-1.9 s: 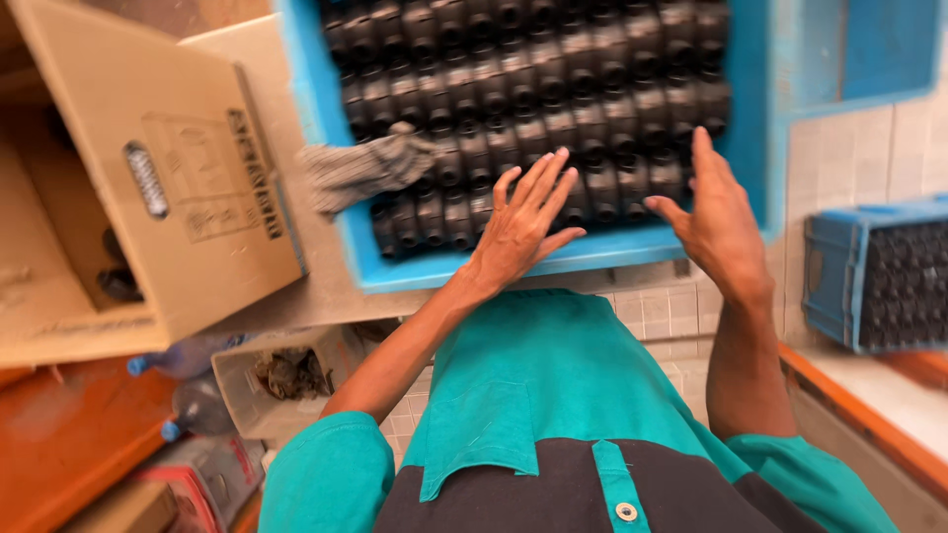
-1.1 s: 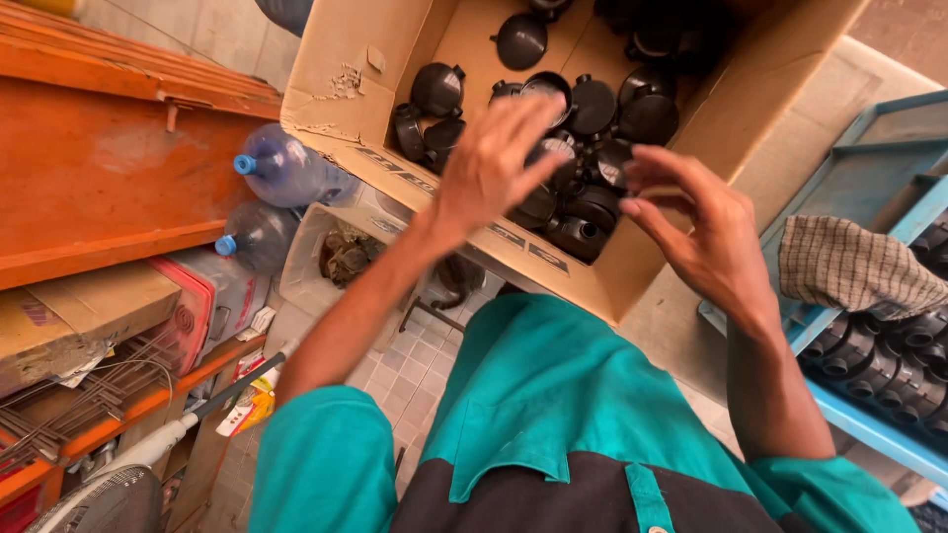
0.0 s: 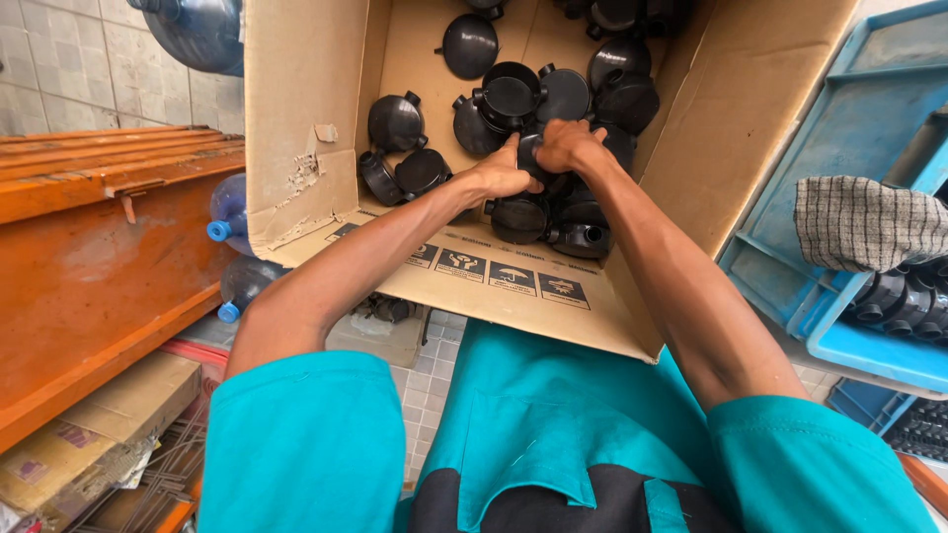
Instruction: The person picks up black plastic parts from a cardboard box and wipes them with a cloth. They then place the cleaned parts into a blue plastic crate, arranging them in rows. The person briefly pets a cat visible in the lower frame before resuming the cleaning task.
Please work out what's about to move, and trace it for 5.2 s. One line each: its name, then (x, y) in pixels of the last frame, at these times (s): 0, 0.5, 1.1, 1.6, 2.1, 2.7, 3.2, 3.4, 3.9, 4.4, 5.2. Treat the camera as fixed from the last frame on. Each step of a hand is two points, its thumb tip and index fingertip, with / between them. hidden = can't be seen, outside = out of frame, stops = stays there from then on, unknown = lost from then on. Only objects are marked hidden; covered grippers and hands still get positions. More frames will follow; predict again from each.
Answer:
grey checked cloth: (868, 224) (868, 224) (868, 224) (868, 224) (909, 258) outside outside outside outside (933, 353) outside
round black plastic part: (538, 154) (586, 76) (802, 224) (906, 310) (933, 320) outside outside outside outside outside outside
left hand: (546, 193)/(516, 136) (578, 175)/(580, 68) (814, 296)/(905, 269) (878, 347)/(945, 298) (887, 354)/outside outside outside outside outside outside outside
right hand: (534, 147)/(556, 139) (616, 42)/(640, 36) (811, 275)/(819, 177) (946, 329)/(938, 292) outside outside outside outside outside outside outside

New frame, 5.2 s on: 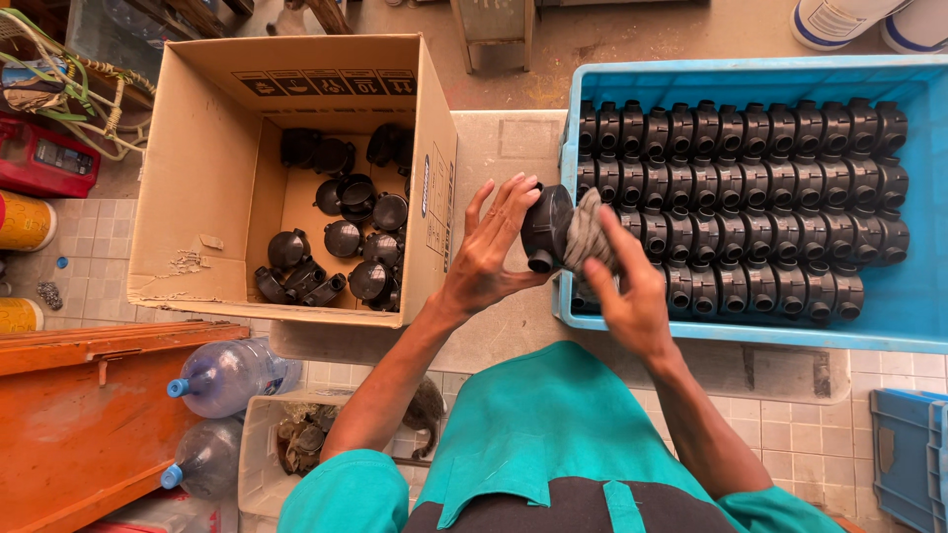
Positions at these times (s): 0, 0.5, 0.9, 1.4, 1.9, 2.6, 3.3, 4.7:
grey checked cloth: (587, 237) (582, 223) (593, 219) (588, 286) (587, 238) (609, 281) (580, 257) (620, 265)
round black plastic part: (548, 228) (561, 252) (566, 243) (568, 237) (563, 226) (572, 222) (547, 208) (576, 237)
left hand: (563, 256)/(540, 190) (579, 273)/(561, 212) (580, 275)/(561, 205) (563, 279)/(577, 206) (567, 254)/(577, 209) (565, 252)/(586, 197) (534, 238)/(569, 187) (548, 265)/(566, 197)
right hand: (590, 258)/(604, 208) (576, 249)/(586, 219) (596, 216)/(602, 183) (600, 227)/(591, 197) (559, 254)/(583, 221) (582, 256)/(604, 217) (598, 247)/(607, 192) (609, 238)/(619, 208)

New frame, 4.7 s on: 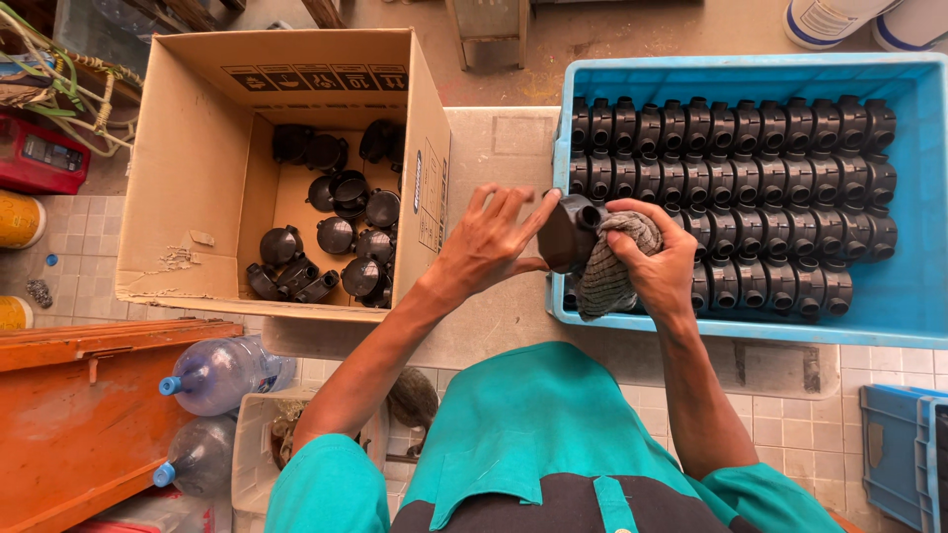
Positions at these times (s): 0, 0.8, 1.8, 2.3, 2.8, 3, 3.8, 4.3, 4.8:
grey checked cloth: (613, 261) (606, 252) (584, 261) (609, 253) (594, 226) (595, 234) (623, 223) (592, 248) (569, 246)
round black plastic part: (569, 232) (568, 226) (553, 202) (560, 238) (557, 222) (555, 235) (510, 222) (498, 226) (587, 241)
left hand: (542, 261)/(559, 192) (567, 257)/(577, 194) (568, 233)/(545, 166) (540, 270)/(588, 199) (546, 250)/(561, 183) (549, 259)/(562, 195) (532, 264)/(485, 185) (523, 266)/(469, 188) (599, 271)/(568, 204)
right hand: (602, 234)/(612, 204) (587, 244)/(619, 193) (582, 235)/(603, 197) (571, 244)/(586, 195) (571, 252)/(598, 201) (569, 257)/(590, 202) (606, 216)/(646, 181) (529, 261)/(541, 211) (562, 289)/(615, 222)

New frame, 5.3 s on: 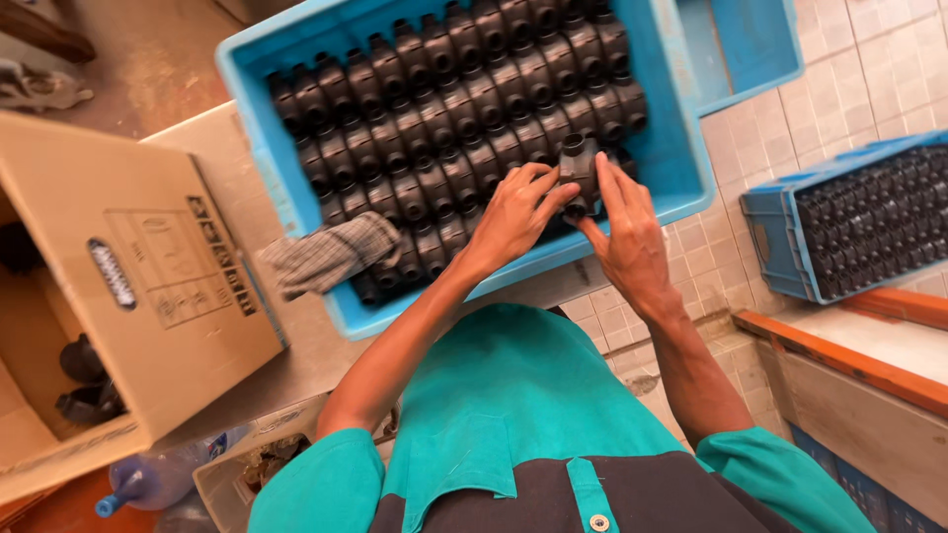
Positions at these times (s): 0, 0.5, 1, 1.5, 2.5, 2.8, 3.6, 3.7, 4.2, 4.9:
grey checked cloth: (329, 255) (329, 255) (329, 255) (329, 255) (329, 255) (329, 255) (329, 255) (329, 255) (329, 255) (298, 308)
round black plastic part: (579, 175) (634, 163) stops
round black plastic part: (113, 329) (113, 329) (113, 329) (113, 329) (113, 329) (125, 329) (54, 308) (11, 308) (12, 317) (199, 343)
left hand: (572, 192)/(567, 172) (629, 176)/(607, 175) (574, 219)/(582, 164) (565, 220)/(550, 171) (67, 364)/(30, 332) (135, 336)/(122, 314) (48, 345)/(18, 297) (17, 345)/outside (96, 338)/outside (244, 366)/(142, 329)
right hand: (576, 217)/(598, 158) (629, 206)/(648, 157) (631, 209)/(649, 146) (635, 190)/(659, 130) (48, 393)/outside (121, 354)/(120, 320) (38, 290)/(89, 287) (6, 293)/(38, 272) (8, 357)/outside (297, 310)/(295, 290)

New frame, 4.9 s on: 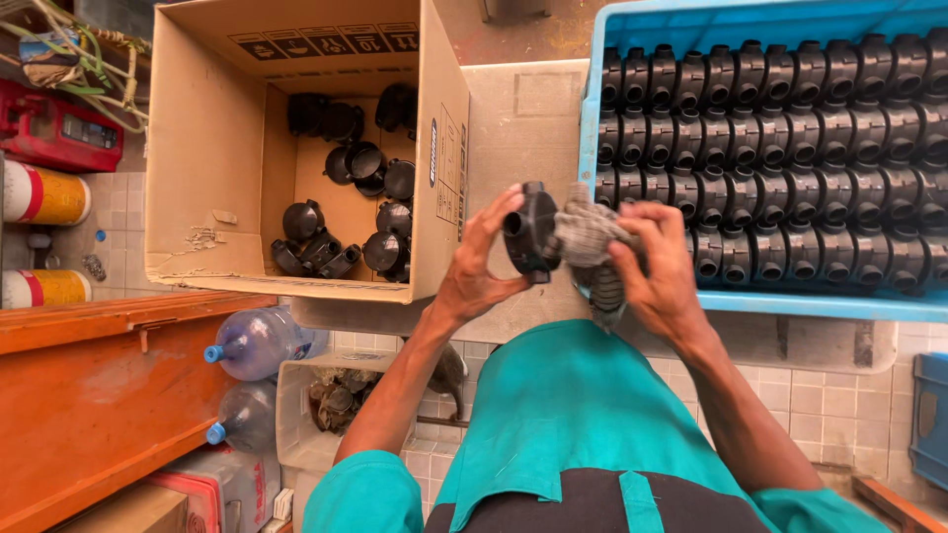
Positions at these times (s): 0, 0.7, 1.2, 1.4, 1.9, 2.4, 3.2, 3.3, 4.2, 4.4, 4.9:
grey checked cloth: (592, 246) (580, 243) (583, 258) (584, 256) (582, 226) (591, 254) (589, 292) (601, 261) (563, 229) (573, 227) (581, 227)
round black plastic part: (532, 232) (548, 237) (548, 236) (556, 231) (553, 238) (552, 228) (548, 232) (530, 224) (540, 216) stops
left hand: (543, 271)/(516, 197) (566, 280)/(549, 216) (561, 266)/(554, 224) (564, 255)/(563, 225) (573, 271)/(555, 230) (549, 244)/(552, 211) (542, 267)/(533, 197) (531, 252)/(527, 193) (544, 242)/(535, 199) (544, 237)/(539, 193) (538, 236)/(548, 190)
right hand: (613, 244)/(617, 226) (593, 241)/(584, 206) (591, 261)/(584, 232) (598, 225)/(593, 195) (589, 235)/(580, 203) (598, 246)/(587, 208) (571, 223)/(566, 193) (615, 198)/(623, 186) (562, 230)/(560, 201) (575, 246)/(574, 219) (582, 218)/(587, 185)

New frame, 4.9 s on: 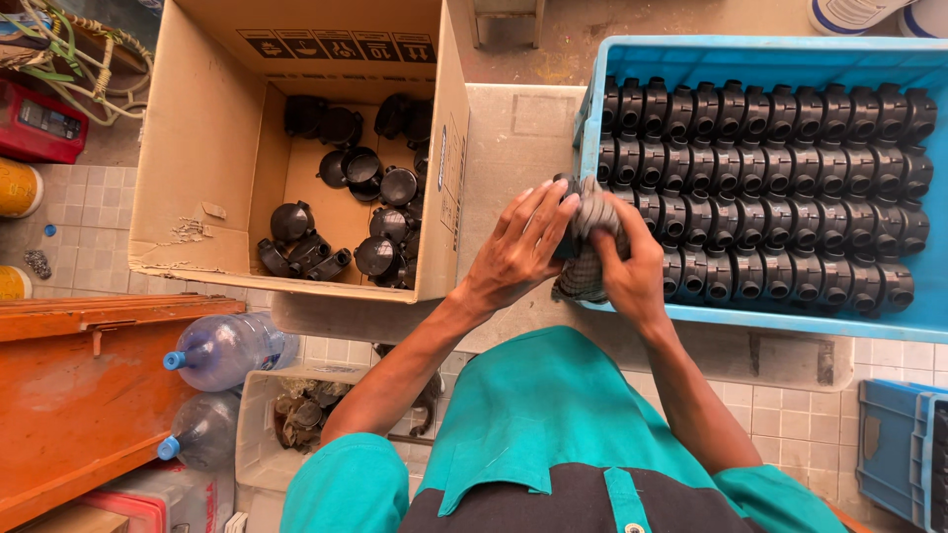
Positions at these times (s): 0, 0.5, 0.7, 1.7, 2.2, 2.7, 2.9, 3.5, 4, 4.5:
grey checked cloth: (591, 237) (599, 254) (606, 255) (600, 248) (593, 247) (613, 248) (615, 250) (621, 261) (621, 239) (623, 253)
round black plastic part: (567, 219) (581, 233) (581, 234) (571, 219) (568, 216) (577, 215) (579, 231) (579, 223) (574, 221) (572, 210)
left hand: (558, 240)/(576, 194) (577, 254)/(590, 207) (588, 264)/(576, 198) (578, 246)/(567, 187) (576, 245)/(558, 188) (572, 259)/(562, 184) (561, 257)/(588, 191) (583, 260)/(579, 176) (575, 250)/(583, 180) (573, 235)/(568, 170)
right hand: (596, 227)/(603, 196) (586, 248)/(613, 197) (585, 258)/(612, 195) (591, 266)/(597, 238) (593, 239)/(603, 206) (589, 242)/(619, 193) (587, 245)/(609, 196) (586, 254)/(612, 208) (591, 217)/(610, 191) (616, 240)/(627, 207)

